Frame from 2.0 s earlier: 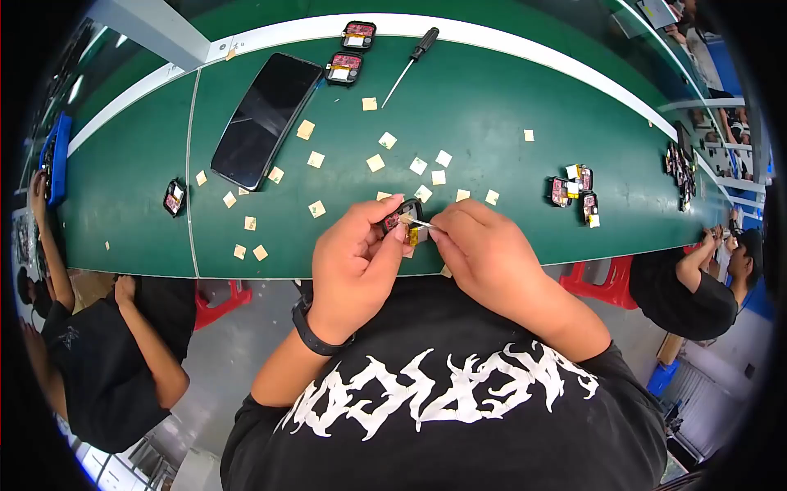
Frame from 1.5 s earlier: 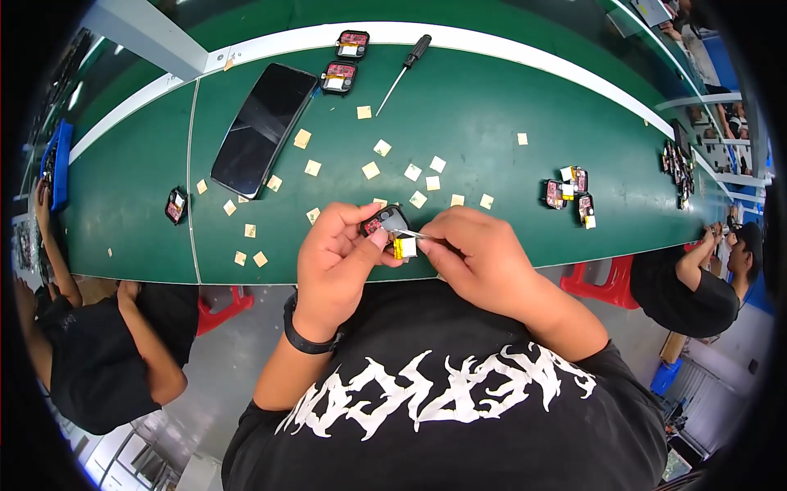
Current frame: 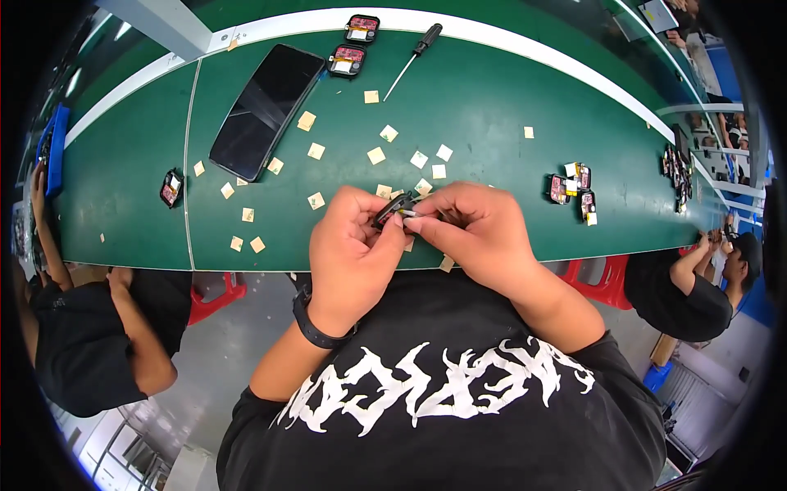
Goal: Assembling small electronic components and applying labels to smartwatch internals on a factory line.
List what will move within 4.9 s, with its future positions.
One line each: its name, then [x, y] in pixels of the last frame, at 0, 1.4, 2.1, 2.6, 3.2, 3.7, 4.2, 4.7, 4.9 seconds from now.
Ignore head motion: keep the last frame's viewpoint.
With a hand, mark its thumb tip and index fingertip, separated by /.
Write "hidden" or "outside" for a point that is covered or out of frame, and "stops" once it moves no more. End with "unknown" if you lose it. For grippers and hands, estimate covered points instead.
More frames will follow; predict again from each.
metal tweezers: [445, 216] hidden [465, 271] [514, 293] [450, 298] [428, 306] [422, 309] stops
open smartwatch case with battery: [395, 210] [397, 230] [409, 287] [402, 279] [403, 277] [406, 277] stops
left hand: [397, 216]/[386, 209] [397, 242]/[396, 222] [371, 289]/[409, 259] [356, 272]/[396, 248] [360, 266]/[397, 245] [365, 269]/[400, 246] [366, 269]/[401, 250] [370, 273]/[399, 253] [371, 274]/[401, 255]
right hand: [419, 221]/[418, 216] [405, 228]/[415, 228] [424, 299]/[416, 278] [459, 304]/[489, 286] [482, 289]/[484, 284] [463, 299]/[460, 287] [461, 308]/[449, 289] [463, 314]/[448, 292] [463, 315]/[448, 295]

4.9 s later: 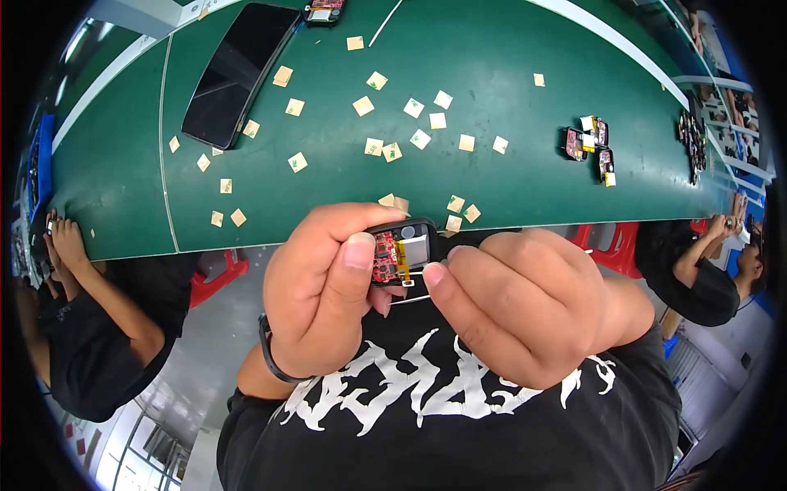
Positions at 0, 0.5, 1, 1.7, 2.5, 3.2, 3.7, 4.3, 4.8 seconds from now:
metal tweezers: [418, 286] [407, 273] [400, 282] [409, 272] [420, 293] hidden hidden [516, 149] [513, 151]
open smartwatch case with battery: [401, 252] [394, 241] [385, 254] [387, 243] [363, 256] [153, 213] [138, 209] [119, 204] [119, 204]
open smartwatch case with battery: [574, 144] [574, 144] [574, 144] [574, 144] [574, 144] [574, 144] [545, 126] [489, 121] [451, 146]
open smartwatch case with battery: [606, 164] [606, 164] [606, 164] [606, 164] [606, 164] [606, 164] [572, 148] [529, 115] [529, 123]
left hand: [355, 243]/[392, 218] [358, 230]/[386, 212] [348, 233]/[379, 217] [381, 256]/[386, 206] [339, 277]/[364, 217] [157, 223]/[151, 203] [115, 194]/[97, 192] [426, 166]/[429, 124] [428, 160]/[443, 121]
right hand: [470, 289]/[451, 266] [460, 280]/[441, 257] [439, 282]/[443, 273] [454, 283]/[450, 263] [457, 285]/[444, 268] [595, 161]/[632, 143] [543, 163]/[565, 128] [491, 151]/[502, 113] [502, 186]/[507, 143]

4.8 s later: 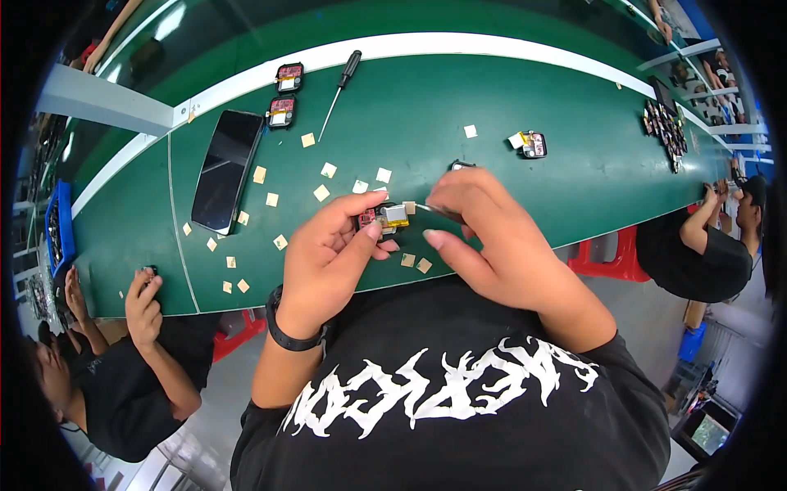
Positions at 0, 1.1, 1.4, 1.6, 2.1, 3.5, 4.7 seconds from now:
metal tweezers: [437, 211] [401, 240] [445, 237] [405, 231] [423, 229] hidden [422, 289]
open smartwatch case with battery: [379, 221] [357, 229] [348, 232] [346, 239] [349, 237] [338, 237] [349, 299]
left hand: [376, 229]/[385, 194] [366, 237]/[373, 207] [370, 238]/[372, 210] [372, 240]/[371, 215] [370, 240]/[366, 221] [359, 242]/[362, 218] [366, 317]/[378, 268]
right hand: [434, 242]/[427, 207] [412, 248]/[420, 240] [410, 259]/[417, 234] [387, 234]/[382, 211] [394, 240]/[397, 235] [369, 228]/[381, 221] [385, 298]/[391, 282]

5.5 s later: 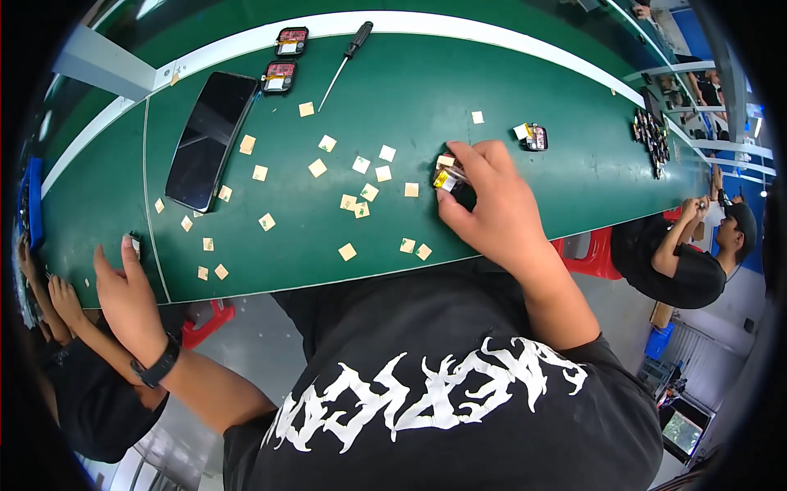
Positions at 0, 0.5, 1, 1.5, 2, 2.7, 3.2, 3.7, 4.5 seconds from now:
metal tweezers: hidden hidden [415, 237] [433, 216] [417, 232] [385, 223] [385, 224] [379, 229] [407, 239]
open smartwatch case with battery: [451, 179] [418, 208] [372, 219] [350, 216] [356, 222] [356, 227] [361, 225] [352, 229] [363, 229]
left hand: [134, 244]/[113, 246] [365, 226]/[359, 190] [385, 231]/[385, 180] [354, 230]/[353, 195] [355, 231]/[359, 200] [344, 244]/[357, 200] [356, 246]/[359, 200] [344, 243]/[353, 203] [355, 242]/[365, 210]
right hand: [445, 197]/[455, 149] [416, 217]/[405, 177] [410, 234]/[391, 217] [421, 222]/[452, 221] [392, 242]/[432, 227] [415, 230]/[410, 222] [414, 235]/[410, 229] [400, 239]/[402, 231] [383, 252]/[382, 236]

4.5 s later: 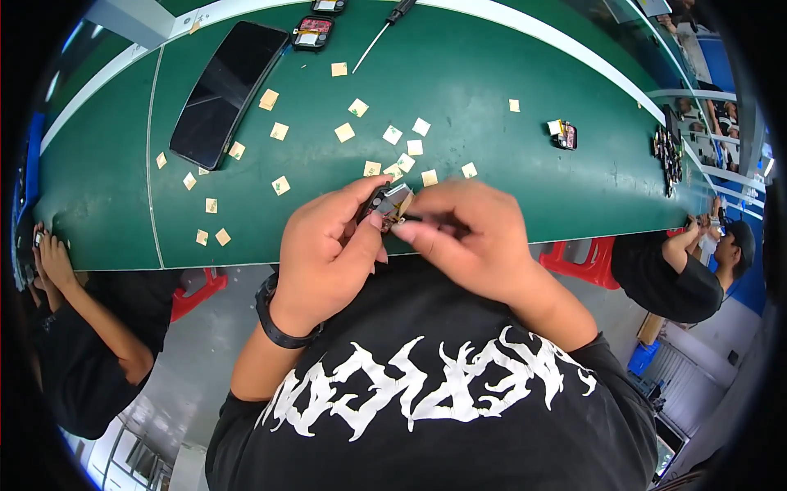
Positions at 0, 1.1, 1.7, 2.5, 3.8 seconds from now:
metal tweezers: [437, 221] [440, 204] [411, 201] [426, 172] [443, 306]
open smartwatch case with battery: [387, 205] [373, 199] [373, 200] [368, 207] [394, 283]
left hand: [377, 218]/[390, 185] [372, 215]/[379, 176] [371, 214]/[385, 181] [362, 215]/[377, 181] [361, 308]/[400, 233]
right hand: [408, 233]/[409, 214] [396, 206]/[395, 198] [407, 208]/[402, 198] [381, 198]/[393, 175] [483, 298]/[474, 282]

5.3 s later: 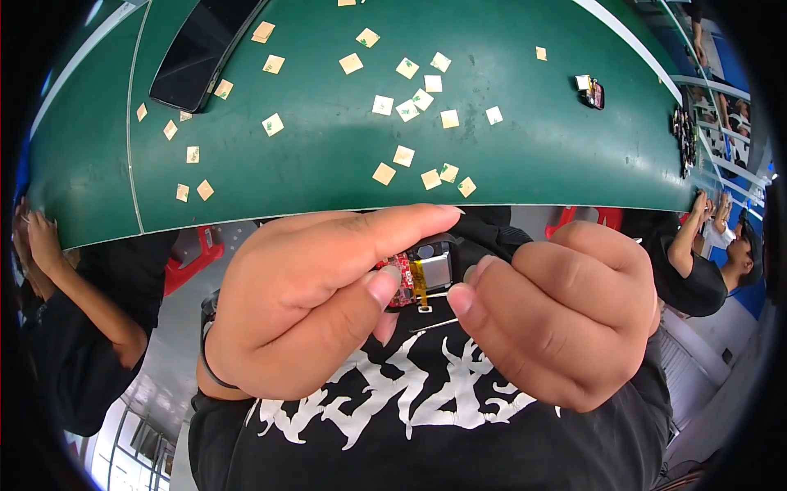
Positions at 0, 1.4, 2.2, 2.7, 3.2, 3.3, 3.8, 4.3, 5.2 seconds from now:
metal tweezers: [440, 323] [424, 320] [425, 277] [408, 279] [604, 119] [595, 120] [523, 125] [385, 152] [453, 156]
open smartwatch case with battery: [414, 273] [399, 273] [371, 246] [387, 241] [96, 202] [95, 198] [60, 178] [60, 178] hidden
open smartwatch case with battery: [593, 92] [593, 92] [593, 92] [593, 92] [593, 92] [595, 96] [429, 88] [359, 150] [373, 169]
left hand: [381, 273]/[432, 214] [365, 283]/[416, 223] [349, 275]/[382, 191] [341, 265]/[391, 183] [100, 210]/[94, 184] [95, 207]/[89, 188] [359, 170]/[321, 82] [363, 160]/[369, 140] [372, 179]/[387, 166]
right hand: [492, 297]/[481, 289] [480, 298]/[462, 289] [474, 283]/[461, 251] [462, 275]/[450, 249] [579, 99]/[603, 90] [576, 92]/[599, 82] [406, 121]/[428, 112] [423, 162]/[421, 146] [412, 182]/[422, 174]

